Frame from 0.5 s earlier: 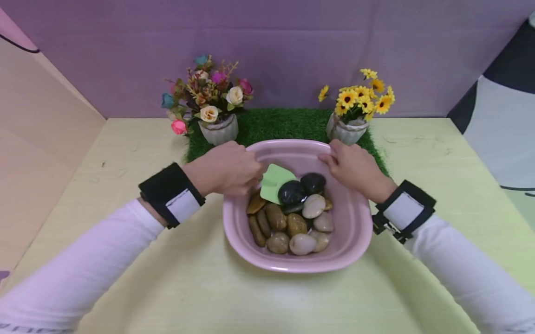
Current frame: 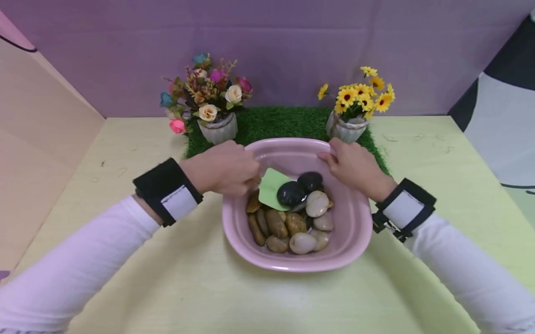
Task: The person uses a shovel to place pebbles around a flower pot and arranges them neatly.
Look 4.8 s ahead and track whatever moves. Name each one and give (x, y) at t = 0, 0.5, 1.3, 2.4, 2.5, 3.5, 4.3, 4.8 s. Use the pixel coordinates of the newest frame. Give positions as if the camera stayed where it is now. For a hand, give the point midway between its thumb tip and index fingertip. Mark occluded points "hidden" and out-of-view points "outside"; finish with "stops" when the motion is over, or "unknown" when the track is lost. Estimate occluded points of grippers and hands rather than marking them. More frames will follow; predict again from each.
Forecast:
green shovel with wooden handle: (271, 187) (277, 194) (287, 201) (282, 207) (282, 208) (298, 227) (306, 225) (307, 221)
mottled golden-brown oval pebble: (295, 224) (295, 224) (295, 224) (303, 232) (303, 233) (313, 234) (324, 229) (324, 223)
pale pinkish-white pebble: (303, 243) (303, 243) (303, 243) (311, 246) (312, 246) (332, 233) (350, 230) (365, 230)
black triangular pebble: (310, 181) (299, 180) (287, 182) stops
left hand: (253, 185) (257, 191) (264, 201) (265, 210) (263, 210) (279, 234) (287, 229) (288, 226)

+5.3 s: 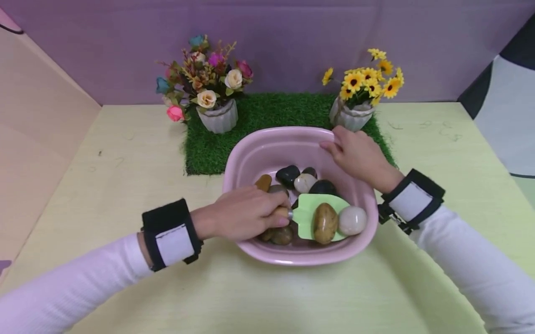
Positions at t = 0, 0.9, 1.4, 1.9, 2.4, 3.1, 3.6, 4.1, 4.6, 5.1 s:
green shovel with wooden handle: (307, 216) (306, 205) (302, 199) (298, 185) (289, 170) (266, 142) (239, 128) (219, 124) (212, 136) (201, 140)
mottled golden-brown oval pebble: (324, 224) (326, 211) (323, 204) (319, 186) (311, 170) (287, 140) (257, 124) (235, 119) (226, 131) (214, 136)
pale pinkish-white pebble: (352, 220) (354, 204) (352, 194) (349, 175) (339, 156) (313, 125) (278, 107) (253, 105) (242, 118) (230, 123)
left hand: (290, 220) (292, 210) (288, 204) (281, 193) (274, 176) (250, 154) (224, 142) (205, 140) (197, 152) (190, 152)

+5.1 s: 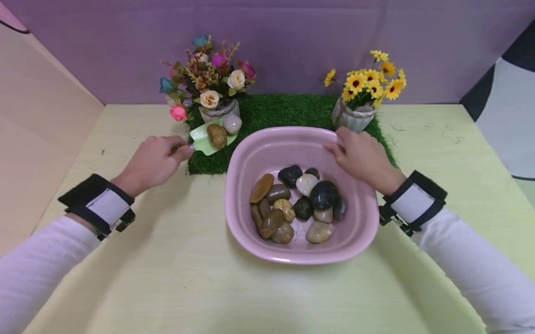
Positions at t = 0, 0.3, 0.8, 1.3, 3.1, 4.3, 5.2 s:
green shovel with wooden handle: (203, 140) (196, 142) (193, 153) (192, 149) hidden (257, 148) (267, 160)
mottled golden-brown oval pebble: (217, 135) (209, 139) (206, 149) (204, 147) (212, 152) stops
pale pinkish-white pebble: (232, 123) (224, 127) (217, 138) stops
left hand: (192, 152) (186, 153) (185, 163) (183, 157) unknown

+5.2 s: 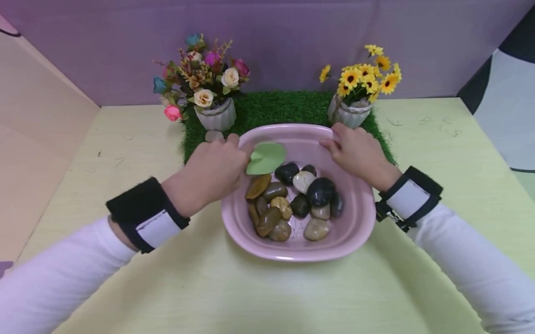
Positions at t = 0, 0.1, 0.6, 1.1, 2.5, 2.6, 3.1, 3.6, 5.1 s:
green shovel with wooden handle: (262, 159) (264, 159) (272, 164) (276, 166) (289, 175) (290, 170) (292, 169) (295, 182) (302, 184)
black triangular pebble: (287, 173) (287, 173) (287, 173) (290, 176) (302, 179) (305, 175) (307, 172) (315, 193) (321, 199)
dark gray elongated pebble: (308, 170) (308, 170) (308, 170) (308, 170) (319, 169) (321, 165) (325, 167) (321, 172) (336, 180)
left hand: (248, 155) (249, 156) (254, 166) (252, 172) (270, 180) (272, 178) (274, 178) (279, 181) (284, 180)

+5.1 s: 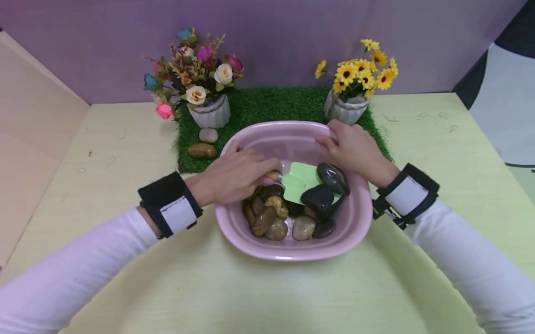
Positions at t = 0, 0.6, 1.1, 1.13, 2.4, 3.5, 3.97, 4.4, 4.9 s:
green shovel with wooden handle: (298, 183) (300, 188) (299, 184) (299, 183) (283, 148) (239, 109) (221, 116) (202, 124) (194, 134)
black triangular pebble: (318, 198) (311, 200) (304, 194) (305, 193) (288, 154) (245, 111) (228, 119) (208, 126) (200, 135)
dark gray elongated pebble: (333, 178) (339, 188) (339, 190) (339, 189) (325, 151) (272, 99) (250, 107) (229, 113) (218, 123)
left hand: (279, 179) (281, 183) (279, 181) (279, 180) (262, 145) (218, 115) (205, 125) (184, 132) (178, 141)

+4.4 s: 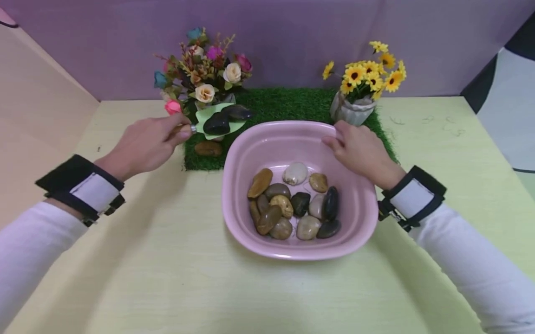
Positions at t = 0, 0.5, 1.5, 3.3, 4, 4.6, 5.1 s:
green shovel with wooden handle: (210, 122) (202, 132) (207, 137) (190, 126) (196, 118) (257, 151) (264, 147)
black triangular pebble: (217, 124) (208, 134) (213, 139) (227, 139) (227, 139) hidden hidden
dark gray elongated pebble: (237, 112) (225, 122) (230, 131) (238, 130) (238, 130) hidden hidden
left hand: (192, 129) (186, 139) (189, 146) (170, 129) (173, 115) (228, 151) (249, 140)

